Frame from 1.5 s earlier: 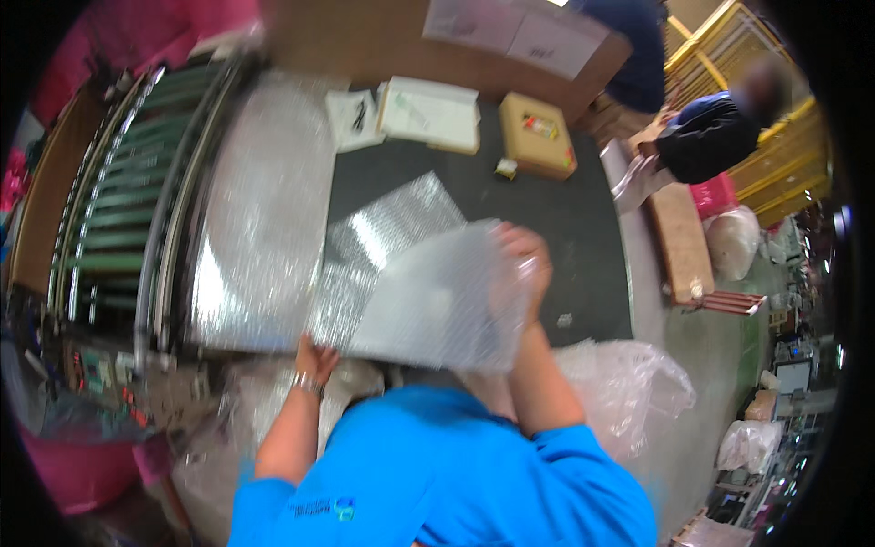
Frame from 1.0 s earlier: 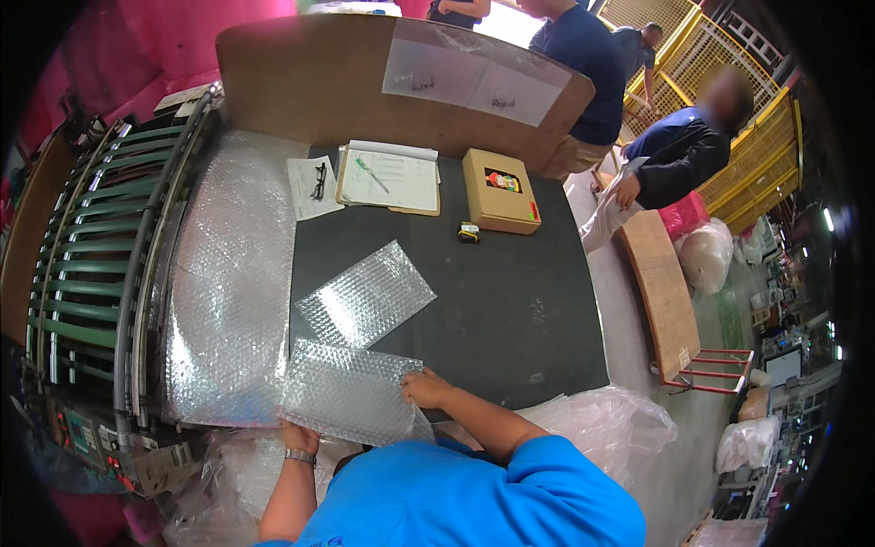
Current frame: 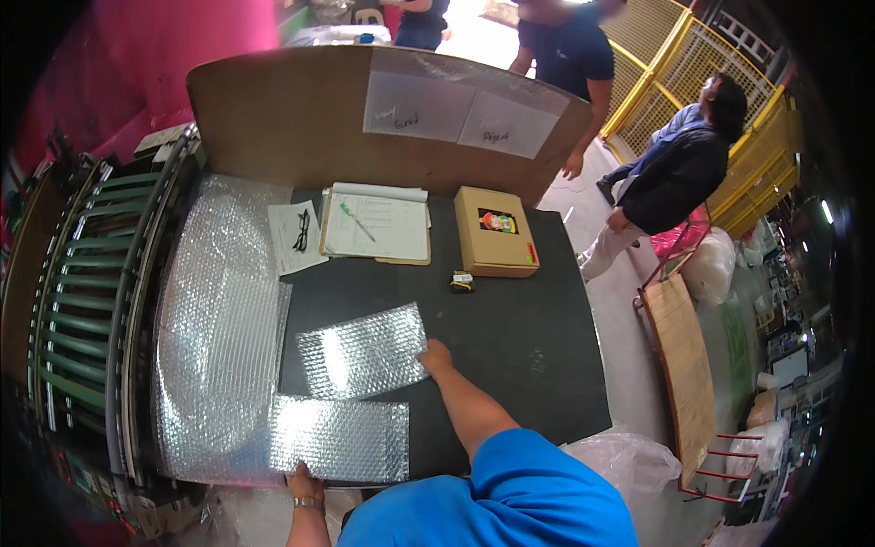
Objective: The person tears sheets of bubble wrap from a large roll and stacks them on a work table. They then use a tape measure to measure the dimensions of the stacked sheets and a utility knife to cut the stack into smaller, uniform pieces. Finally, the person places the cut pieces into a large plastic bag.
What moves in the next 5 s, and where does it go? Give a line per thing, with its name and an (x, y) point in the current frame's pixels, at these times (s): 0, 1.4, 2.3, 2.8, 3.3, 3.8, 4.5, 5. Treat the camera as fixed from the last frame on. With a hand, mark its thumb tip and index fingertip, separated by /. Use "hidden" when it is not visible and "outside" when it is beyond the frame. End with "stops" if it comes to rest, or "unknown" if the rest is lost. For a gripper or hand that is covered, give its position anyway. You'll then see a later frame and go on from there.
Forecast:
bubble wrap sheet: (364, 353) (426, 244) (340, 446) (331, 453) (327, 446) hidden hidden hidden
bubble wrap sheet: hidden (230, 379) (230, 379) (238, 339) (235, 315) (268, 482) outside outside
left hand: (308, 466)/(299, 454) (296, 477)/(289, 468) (280, 475)/(285, 472) (336, 487)/(316, 482) (295, 478)/(269, 469) (290, 474)/(280, 440) (237, 504)/(232, 475) (260, 512)/(253, 481)
right hand: (417, 355)/(430, 340) (472, 328)/(476, 304) (308, 391)/(301, 373) (270, 357)/(295, 330) (296, 352)/(292, 342) (409, 455)/(400, 437) (429, 475)/(417, 471) (466, 438)/(478, 409)

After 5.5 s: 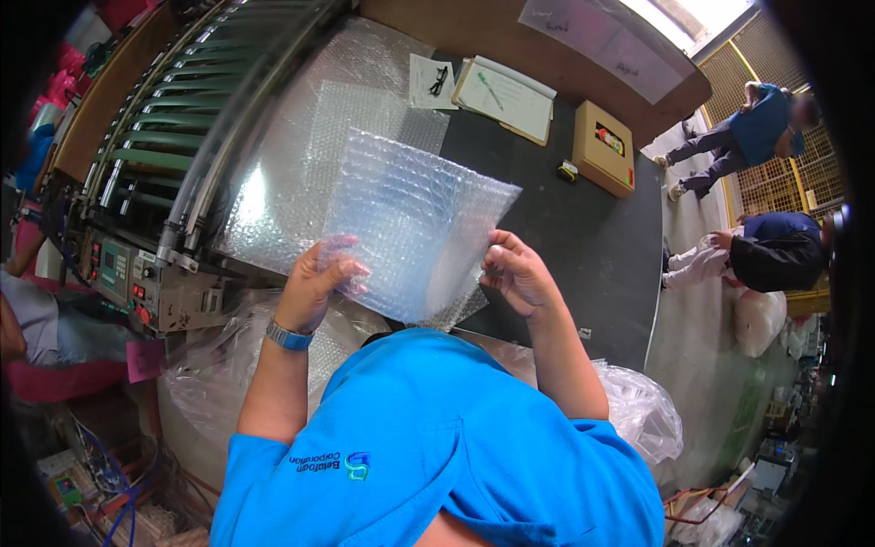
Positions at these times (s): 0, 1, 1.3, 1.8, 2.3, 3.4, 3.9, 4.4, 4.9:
bubble wrap sheet: (414, 228) (441, 264) (460, 249) (453, 259) (417, 243) (386, 291) (403, 286) (416, 269) hidden
stack of bubble wrap sheets: hidden hidden hidden hidden hidden hidden hidden (412, 275) (448, 177)
left hand: (349, 264)/(354, 241) (371, 271)/(380, 248) (365, 265)/(376, 246) (360, 268)/(373, 246) (310, 234)/(315, 219) (302, 286)/(307, 275) (345, 266)/(343, 252) (376, 280)/(361, 288) (310, 201)/(304, 204)
right hand: (498, 247)/(492, 236) (495, 263)/(442, 243) (475, 272)/(442, 248) (462, 271)/(444, 222) (587, 237)/(578, 236) (502, 232)/(516, 225) (455, 277)/(457, 263) (441, 273)/(454, 252) (487, 202)/(478, 188)

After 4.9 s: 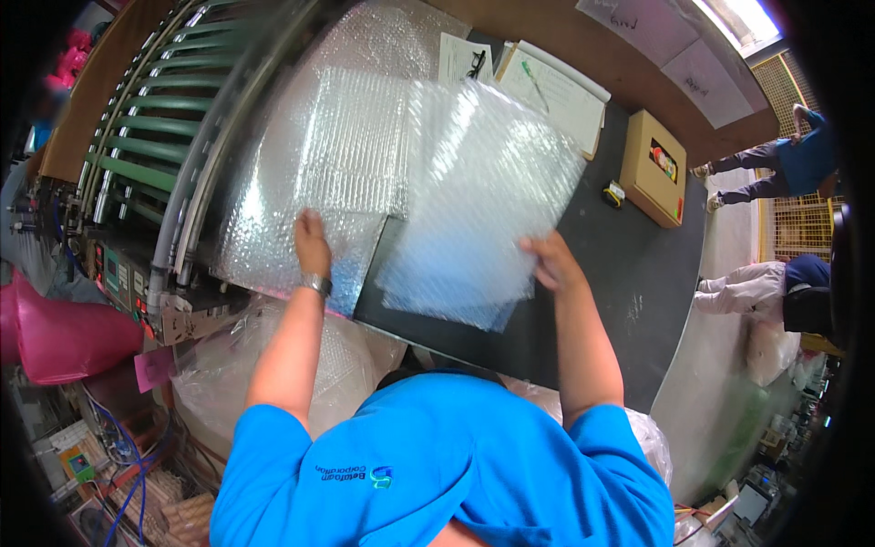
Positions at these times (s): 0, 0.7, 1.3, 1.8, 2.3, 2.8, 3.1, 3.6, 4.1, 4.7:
stack of bubble wrap sheets: (479, 205) (389, 180) (461, 219) (467, 275) (470, 284) (460, 252) (452, 261) (478, 257) (504, 291) (435, 263)
left hand: (316, 217)/(311, 215) (358, 182)/(322, 178) (423, 260)/(403, 237) (421, 285)/(378, 237) (430, 315)/(391, 232) (416, 288)/(367, 235) (408, 285)/(408, 247) (416, 302)/(412, 263) (430, 347)/(376, 227) (403, 299)/(381, 285)
right hand: (521, 246)/(513, 221) (461, 176)/(486, 166) (488, 247)/(513, 203) (501, 317)/(501, 254) (506, 320)/(511, 261) (502, 300)/(518, 252) (491, 291)/(506, 249) (495, 305)/(502, 264) (514, 307)/(519, 264) (503, 278)/(519, 273)

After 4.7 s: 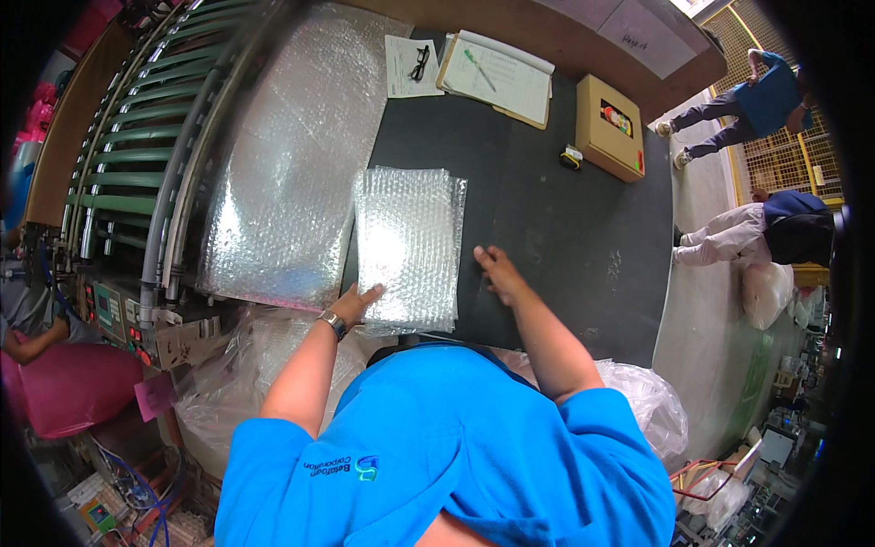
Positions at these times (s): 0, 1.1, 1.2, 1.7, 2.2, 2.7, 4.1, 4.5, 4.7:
stack of bubble wrap sheets: (407, 249) (434, 235) (430, 236) (416, 259) (418, 249) stops
yellow and black tape measure: (570, 157) (570, 157) (570, 157) (570, 157) (567, 161) (539, 161) (459, 287) (517, 240) (527, 226)
left hand: (381, 287)/(360, 280) (407, 276)/(395, 251) (405, 275)/(381, 240) (375, 277)/(364, 247) (423, 242)/(409, 208) (427, 239)/(414, 208) (439, 286)/(437, 290) (436, 256)/(430, 264) (453, 248)/(447, 239)
right hand: (472, 250)/(490, 245) (460, 267)/(465, 235) (458, 267)/(463, 234) (499, 223)/(508, 224) (560, 168)/(580, 162) (527, 173)/(549, 158) (450, 309)/(445, 285) (512, 260)/(507, 247) (522, 241)/(522, 230)

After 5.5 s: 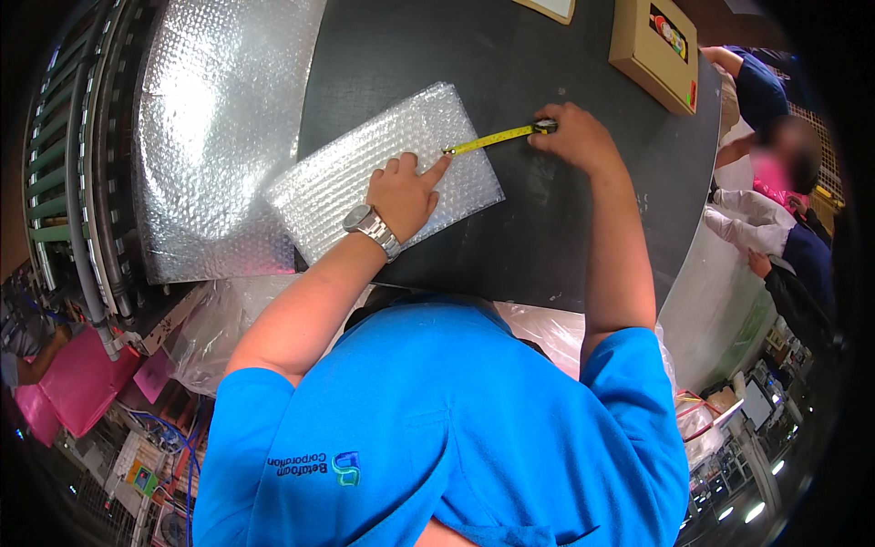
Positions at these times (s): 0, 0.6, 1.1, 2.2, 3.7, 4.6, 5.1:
yellow and black tape measure: (543, 127) (538, 126) (535, 128) (547, 127) (537, 125) (539, 128) (573, 107)
left hand: (431, 194)/(444, 158) (435, 192)/(445, 157) (436, 191)/(444, 157) (433, 193)/(440, 158) (437, 192)/(449, 160) (439, 190)/(447, 154) (351, 169)/(320, 123)
right hand: (540, 141)/(544, 119) (532, 141)/(537, 117) (528, 141)/(531, 116) (538, 140)/(539, 114) (530, 139)/(531, 111) (532, 140)/(530, 113) (564, 109)/(578, 97)

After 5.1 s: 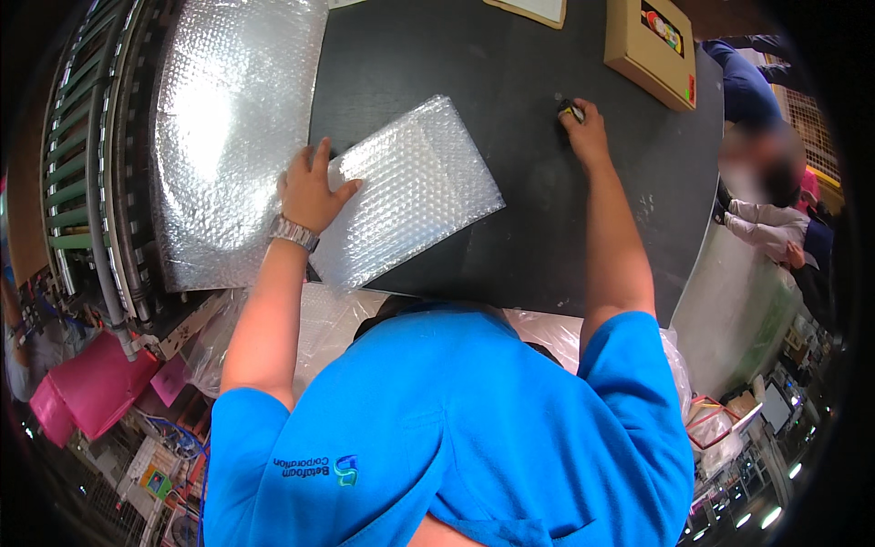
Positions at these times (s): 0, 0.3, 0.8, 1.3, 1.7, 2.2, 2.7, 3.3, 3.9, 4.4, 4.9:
stack of bubble wrap sheets: (399, 191) (408, 194) (398, 204) (343, 223) (269, 290) (243, 338) (217, 355) (198, 334) (197, 298) (271, 236) (232, 324)
yellow and black tape measure: (570, 111) (551, 98) (563, 112) stops
left hand: (356, 183)/(325, 141) (372, 191)/(340, 152) (359, 235)/(332, 201) (318, 318)/(289, 263) (277, 377)/(266, 319) (239, 391)/(248, 331) (224, 411)/(234, 343) (202, 409)/(211, 329) (206, 399)/(212, 327) (209, 460)/(209, 385) (193, 425)/(210, 396)
right hand: (562, 113)/(576, 101) (527, 101)/(551, 89) (511, 154)/(500, 136) (393, 300)/(397, 202) (341, 363)/(341, 242) (292, 397)/(295, 371) (180, 382)/(201, 358) (288, 360)/(279, 339) (289, 420)/(254, 263) (307, 304)/(274, 270) (277, 335)/(259, 293)

